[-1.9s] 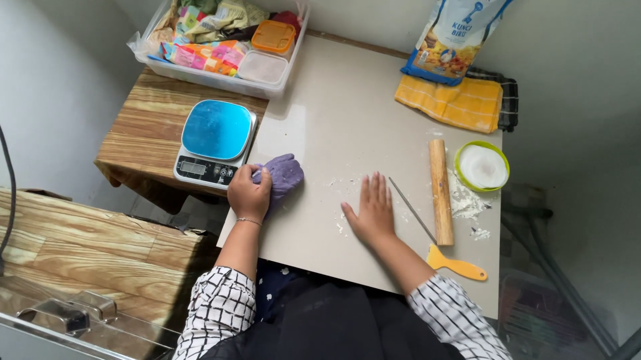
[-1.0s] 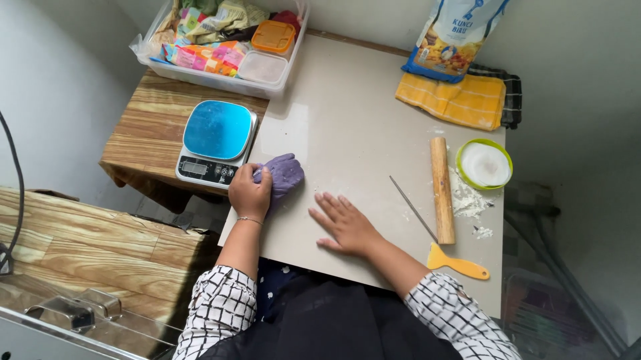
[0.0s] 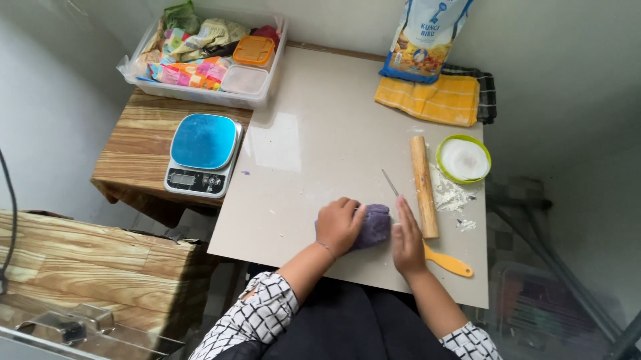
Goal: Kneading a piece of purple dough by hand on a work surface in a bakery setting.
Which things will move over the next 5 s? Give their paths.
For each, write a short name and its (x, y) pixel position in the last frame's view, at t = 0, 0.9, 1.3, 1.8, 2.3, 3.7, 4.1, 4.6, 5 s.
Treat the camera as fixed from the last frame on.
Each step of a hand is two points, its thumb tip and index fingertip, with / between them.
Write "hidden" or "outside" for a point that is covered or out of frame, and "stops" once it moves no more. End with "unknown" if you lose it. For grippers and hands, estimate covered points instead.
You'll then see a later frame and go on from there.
purple dough: (368, 226) (354, 214) (355, 224) (350, 208) (352, 217) (353, 208) (351, 212) (353, 202) (354, 199)
left hand: (365, 208)/(358, 208) (352, 205)/(343, 210) (351, 220)/(348, 200) (358, 200)/(355, 193) (353, 196)/(348, 202) (351, 185)/(346, 194) (347, 230)/(343, 196) (353, 198)/(343, 195) (348, 183)/(341, 190)
right hand: (397, 226)/(396, 201) (362, 197)/(365, 204) (370, 215)/(374, 202) (360, 195)/(362, 199) (363, 197)/(367, 208) (371, 188)/(374, 204) (364, 206)/(364, 193) (356, 204)/(361, 187) (366, 188)/(371, 196)

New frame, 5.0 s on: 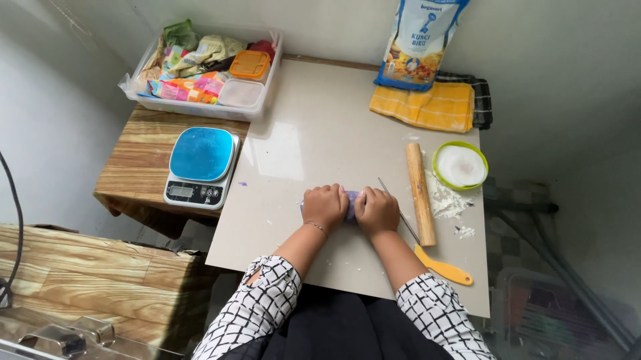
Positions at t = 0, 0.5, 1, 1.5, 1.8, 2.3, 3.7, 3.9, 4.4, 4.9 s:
purple dough: (350, 207) (353, 230) (352, 218) (355, 220) (352, 221) (356, 213) (347, 223) (352, 242) (355, 248) (354, 234)
left hand: (343, 191)/(337, 198) (349, 235)/(353, 213) (354, 212)/(345, 208) (347, 223)/(341, 201) (336, 224)/(323, 204) (337, 202)/(327, 208) (327, 240)/(315, 214) (347, 263)/(326, 219) (374, 272)/(358, 233) (371, 231)/(354, 225)
right hand: (361, 195)/(367, 203) (358, 234)/(358, 213) (360, 209)/(370, 216) (365, 224)/(373, 205) (369, 223)/(381, 207) (376, 205)/(385, 214) (340, 217)/(345, 210) (361, 252)/(357, 241) (365, 241)/(363, 229) (378, 211)/(378, 226)

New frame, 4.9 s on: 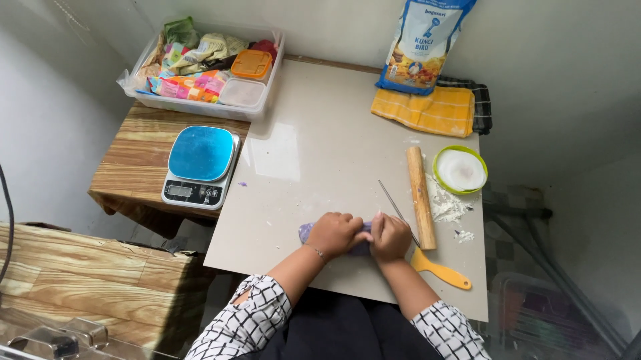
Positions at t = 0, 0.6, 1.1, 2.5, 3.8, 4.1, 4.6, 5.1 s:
purple dough: (354, 237) (354, 234) (352, 223) (351, 222) (354, 217) (358, 219) (350, 220) (358, 214)
left hand: (371, 235)/(354, 228) (361, 247)/(352, 214) (357, 210)/(344, 212) (342, 233)/(321, 226) (353, 208)/(338, 212) (353, 213)/(343, 210) (372, 207)/(360, 205) (370, 192)/(359, 198)
right hand: (379, 215)/(378, 230) (350, 236)/(355, 213) (353, 208)/(360, 216) (370, 231)/(387, 220) (365, 207)/(374, 218) (378, 209)/(378, 214) (382, 217)/(384, 204) (381, 214)/(384, 202)

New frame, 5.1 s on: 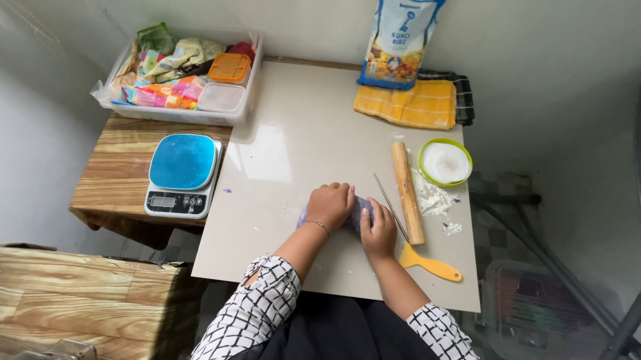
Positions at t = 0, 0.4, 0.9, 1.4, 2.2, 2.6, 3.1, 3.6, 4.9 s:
purple dough: (344, 213) (348, 215) (342, 208) (338, 210) (336, 208) (332, 222) (337, 218) (335, 214) (339, 249)
left hand: (353, 190)/(344, 197) (343, 232)/(339, 198) (346, 226)/(317, 202) (325, 221)/(307, 203) (323, 227)/(303, 226) (322, 242)/(306, 249) (336, 232)/(328, 201) (327, 232)/(325, 210) (348, 239)/(337, 234)
right hand: (366, 211)/(368, 199) (365, 218)/(368, 203) (358, 213)/(368, 197) (340, 230)/(367, 198) (355, 216)/(367, 210) (362, 231)/(358, 215) (346, 243)/(337, 190) (336, 230)/(343, 210) (336, 238)/(335, 225)

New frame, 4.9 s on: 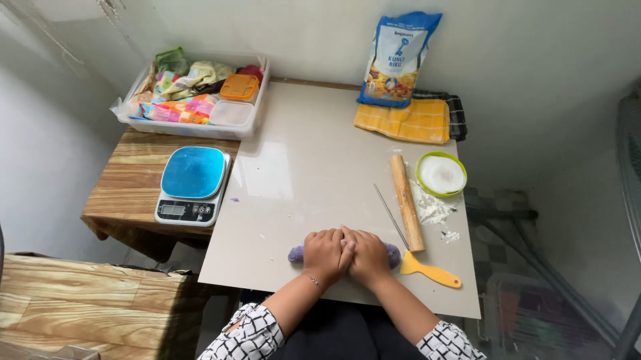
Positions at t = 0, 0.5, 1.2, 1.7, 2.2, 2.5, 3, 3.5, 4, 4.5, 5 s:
purple dough: (345, 254) (345, 250) (345, 247) (344, 239) (342, 237) (342, 241) (341, 237) (341, 232) (338, 231) (339, 230) (340, 251)
left hand: (353, 244)/(342, 241) (347, 231)/(339, 237) (358, 268)/(347, 234) (355, 228)/(343, 226) (347, 225)/(346, 217) (336, 237)/(336, 221) (334, 228)/(332, 227) (333, 220)/(335, 217) (316, 221)/(312, 222) (312, 218)/(306, 229) (323, 258)/(319, 244)
right hand: (341, 244)/(340, 231) (345, 234)/(351, 240) (353, 244)/(346, 228) (352, 220)/(351, 225) (352, 219)/(357, 227) (339, 233)/(341, 223) (335, 225)/(343, 228) (346, 218)/(345, 210) (354, 228)/(368, 226) (363, 217)/(370, 226) (360, 263)/(365, 228)

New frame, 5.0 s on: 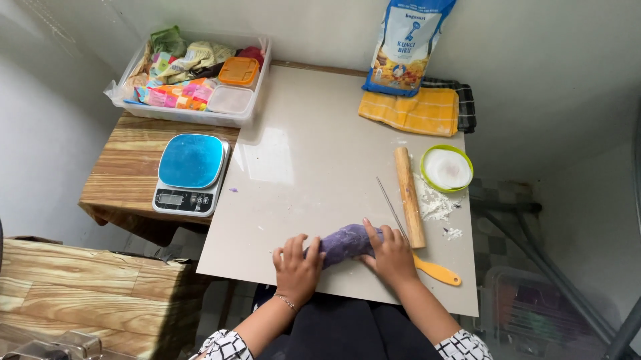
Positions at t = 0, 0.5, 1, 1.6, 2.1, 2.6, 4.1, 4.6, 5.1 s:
purple dough: (340, 245) (336, 230) (336, 223) (338, 226) (337, 222) (340, 234) (342, 241) (341, 241) (342, 233)
left hand: (322, 253)/(318, 238) (336, 245)/(319, 219) (330, 227)/(313, 225) (360, 221)/(346, 202) (350, 205)/(340, 212) (350, 244)/(350, 221) (350, 228)/(341, 234) (375, 248)/(361, 223) (368, 217)/(357, 224)
right hand: (359, 257)/(365, 222) (327, 244)/(339, 206) (338, 207)/(345, 215) (368, 215)/(373, 211) (378, 213)/(381, 223) (360, 211)/(365, 204) (359, 229)/(362, 240) (377, 231)/(378, 231) (385, 224)/(385, 233)

